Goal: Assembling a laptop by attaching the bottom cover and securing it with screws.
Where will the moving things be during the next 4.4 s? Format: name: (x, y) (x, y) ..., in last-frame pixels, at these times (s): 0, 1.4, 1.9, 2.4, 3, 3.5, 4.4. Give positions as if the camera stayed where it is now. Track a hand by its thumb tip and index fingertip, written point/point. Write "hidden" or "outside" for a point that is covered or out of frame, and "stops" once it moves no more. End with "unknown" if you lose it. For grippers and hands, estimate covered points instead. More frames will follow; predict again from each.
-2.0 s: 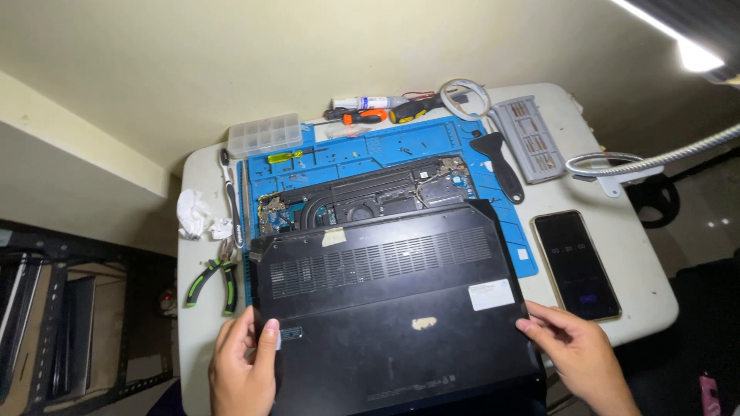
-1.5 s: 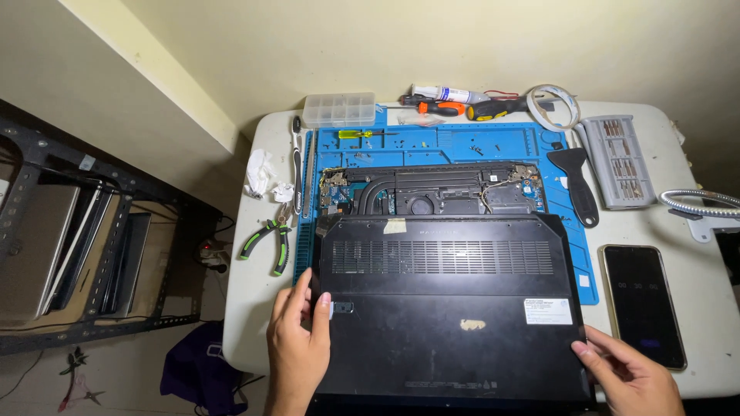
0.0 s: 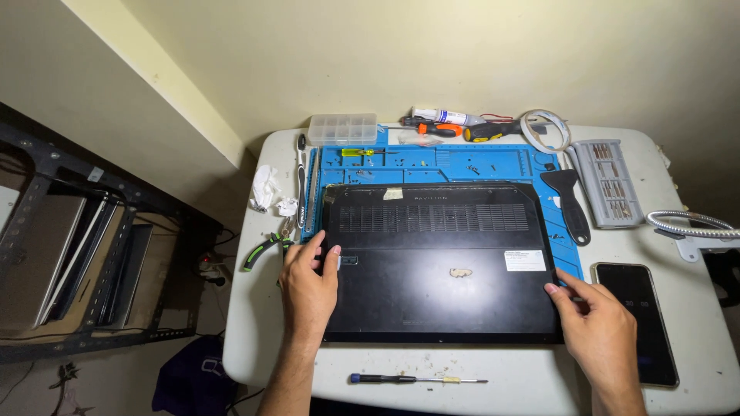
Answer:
left hand: (336, 250)/(322, 232) (340, 202)/(330, 181) (345, 196)/(341, 175) (390, 282)/(387, 246) (318, 317)/(313, 297) (321, 313)/(319, 307) (353, 344)/(318, 285)
right hand: (552, 289)/(555, 273) (497, 308)/(509, 265) (420, 344)/(418, 282) (424, 345)/(419, 285) (569, 334)/(576, 304) (579, 327)/(576, 310) (508, 347)/(547, 308)

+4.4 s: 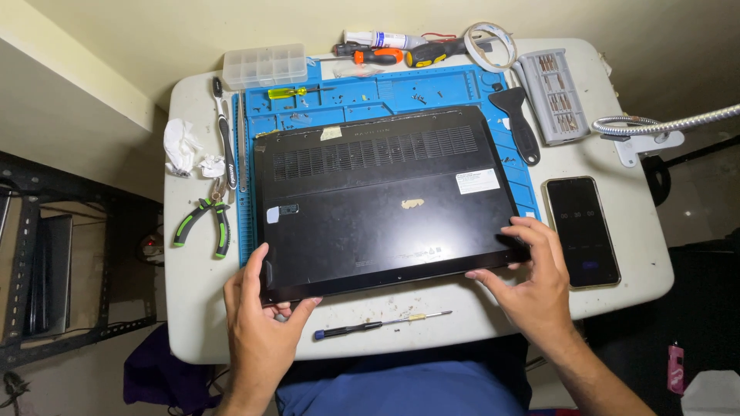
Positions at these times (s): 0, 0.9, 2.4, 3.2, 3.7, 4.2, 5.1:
black laptop bottom cover: (385, 201) (386, 203) (380, 191) (376, 194) (371, 191) (387, 185) (389, 184)
left hand: (312, 302)/(263, 246) (372, 273)/(385, 264) (370, 264)/(378, 247) (279, 266)/(269, 251) (240, 217)/(252, 209) (250, 161)/(273, 140) (259, 155)/(279, 134)
right hand: (470, 276)/(505, 232) (489, 254)/(477, 243) (440, 263)/(444, 219) (429, 267)/(425, 221) (427, 263)/(427, 219) stops

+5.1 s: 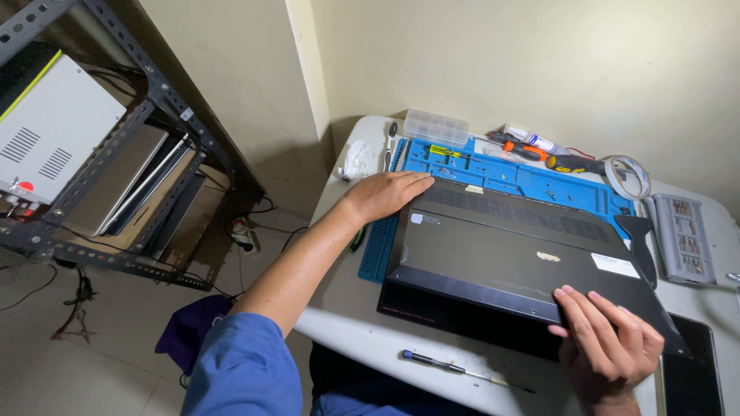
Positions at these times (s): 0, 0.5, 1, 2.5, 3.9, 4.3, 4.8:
black laptop bottom cover: (521, 252) (523, 249) (544, 254) (496, 256) (506, 262) (511, 258) (514, 258)
black laptop with green keys: (517, 268) (518, 264) (540, 264) (493, 267) (502, 275) (505, 274) (508, 274)
left hand: (403, 190)/(429, 182) (405, 198)/(421, 204) (475, 330)/(464, 277) (440, 310)/(457, 282) (504, 314)/(500, 283) (505, 314)/(502, 285) (504, 321)/(498, 288)
right hand: (556, 325)/(559, 290) (559, 326)/(559, 288) (568, 330)/(565, 296) (623, 279)/(603, 252) (618, 255)/(579, 229) (566, 224)/(554, 229) (509, 217)/(496, 198)

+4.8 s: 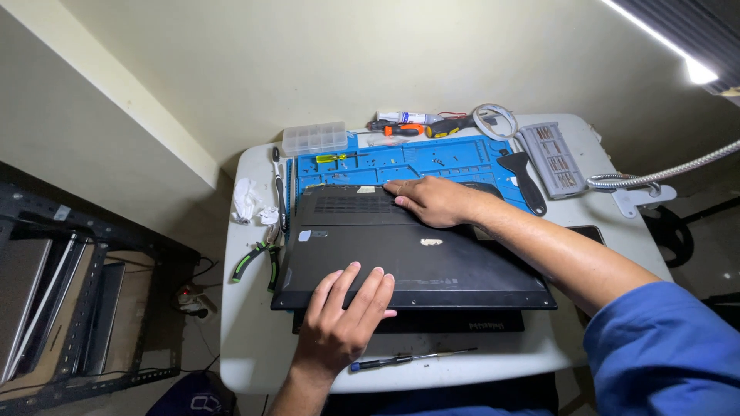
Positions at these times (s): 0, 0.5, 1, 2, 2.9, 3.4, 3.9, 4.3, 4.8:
black laptop with green keys: (406, 258) (405, 263) (402, 265) (428, 209) (414, 205) (403, 204) stops
left hand: (401, 309)/(389, 280) (398, 313)/(387, 284) (397, 313)/(385, 283) (384, 125)/(382, 117) (384, 82)/(377, 93) (378, 87)/(379, 96) (376, 86)/(383, 95) (385, 89)/(381, 92) (348, 131)/(297, 65)
right hand: (397, 202)/(385, 187) (334, 203)/(325, 193) (319, 211)/(305, 194) (506, 321)/(483, 309) (477, 266)/(490, 253) (481, 184)/(489, 179) (477, 188)/(481, 173) stops

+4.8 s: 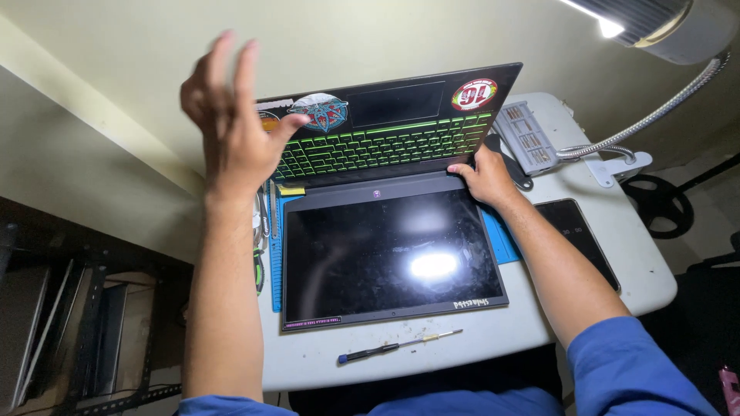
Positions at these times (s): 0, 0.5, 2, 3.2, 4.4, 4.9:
black laptop with green keys: (377, 188) (375, 190) (375, 188) (374, 186) (459, 175) (472, 192)
left hand: (301, 119)/(242, 59) (306, 187)/(292, 174) (313, 190)/(300, 166) (247, 145)/(258, 137) (523, 119)/(504, 103) (524, 141)/(511, 130)
right hand: (450, 167)/(458, 150) (448, 167)/(463, 155) (480, 127)/(475, 111) (485, 122)/(471, 117) (489, 131)/(489, 115) (503, 148)/(487, 133)

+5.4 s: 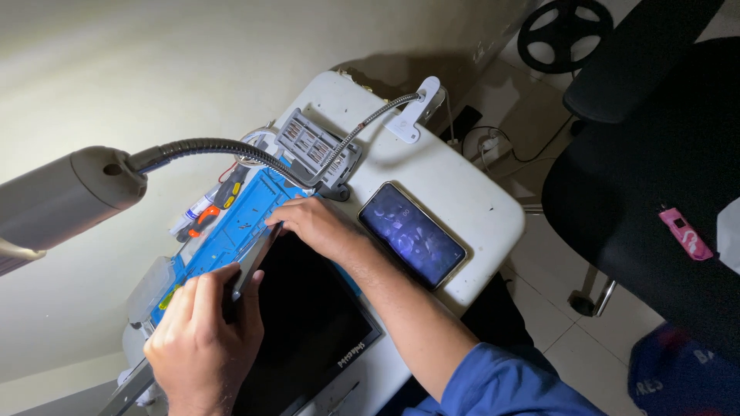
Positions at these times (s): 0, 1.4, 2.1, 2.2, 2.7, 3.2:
black laptop bottom cover: (252, 261) (138, 379) (165, 372) (176, 371) (180, 381) outside
black laptop with green keys: (264, 310) (173, 394) (190, 399) (200, 397) (205, 405) outside
left hand: (251, 271)/(231, 278) (206, 391)/(193, 365) outside outside/(121, 407) (148, 407)/(143, 391) outside
right hand: (284, 229)/(267, 225) (234, 294)/(223, 286) (209, 399)/(198, 355) outside/(190, 378) outside outside

